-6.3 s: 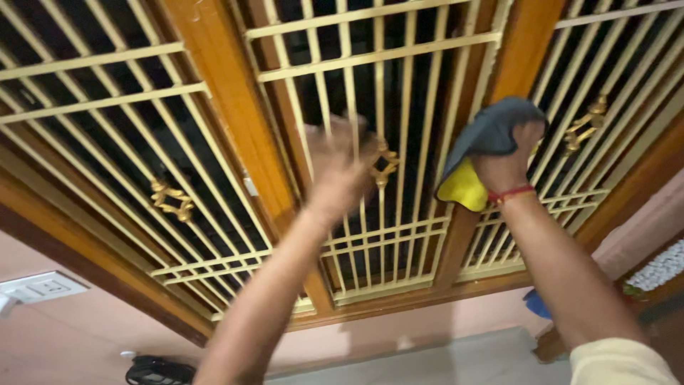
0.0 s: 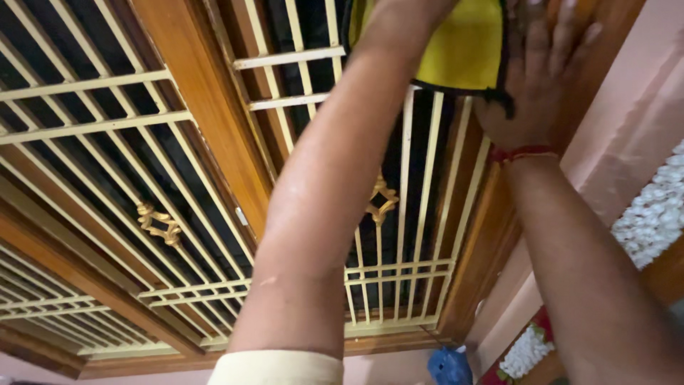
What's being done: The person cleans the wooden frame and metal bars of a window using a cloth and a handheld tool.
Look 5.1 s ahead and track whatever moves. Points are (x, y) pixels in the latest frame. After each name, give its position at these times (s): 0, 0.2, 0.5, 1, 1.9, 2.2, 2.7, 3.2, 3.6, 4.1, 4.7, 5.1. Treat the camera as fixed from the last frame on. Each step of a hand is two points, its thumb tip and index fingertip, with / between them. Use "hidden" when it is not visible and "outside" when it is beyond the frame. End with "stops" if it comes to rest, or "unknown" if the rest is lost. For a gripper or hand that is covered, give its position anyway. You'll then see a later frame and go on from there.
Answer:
grey and yellow cloth: hidden hidden (377, 70) (328, 46) (281, 94) (280, 104) (278, 122) (305, 144) (307, 234) (351, 133) (342, 221) (354, 172)
right hand: (466, 65)/(510, 11) (473, 69)/(507, 6) (494, 68)/(503, 14) (484, 60)/(498, 8) (498, 76)/(503, 32) (494, 78)/(494, 37) (483, 82)/(478, 43) (477, 77)/(472, 56) (475, 75)/(468, 51) (473, 69)/(465, 35) (471, 71)/(466, 36) (476, 74)/(467, 33)

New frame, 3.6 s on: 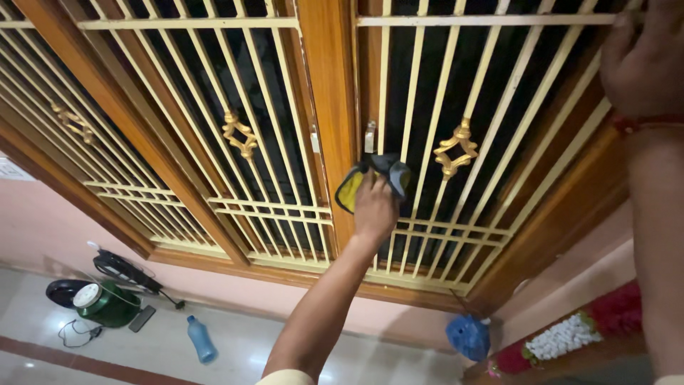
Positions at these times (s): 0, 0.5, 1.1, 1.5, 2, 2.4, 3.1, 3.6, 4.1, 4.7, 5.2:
grey and yellow cloth: (372, 180) (455, 78) (414, 174) (438, 126) (412, 197) (503, 89) (522, 81) (494, 117) (531, 92) (473, 199) (556, 95)
left hand: (389, 181)/(392, 167) (444, 89)/(433, 49) (419, 175)/(396, 146) (450, 117)/(450, 108) (416, 196)/(418, 192) (514, 73)/(505, 82) (545, 70)/(547, 77) (513, 129)/(519, 96) (556, 95)/(555, 88) (511, 185)/(505, 186) (567, 104)/(557, 94)
right hand: (635, 30)/outside (639, 21)/outside (632, 24)/outside (638, 29)/outside (639, 21)/outside (642, 15)/outside (642, 11)/outside (637, 11)/outside (637, 14)/outside (658, 38)/outside (643, 23)/outside

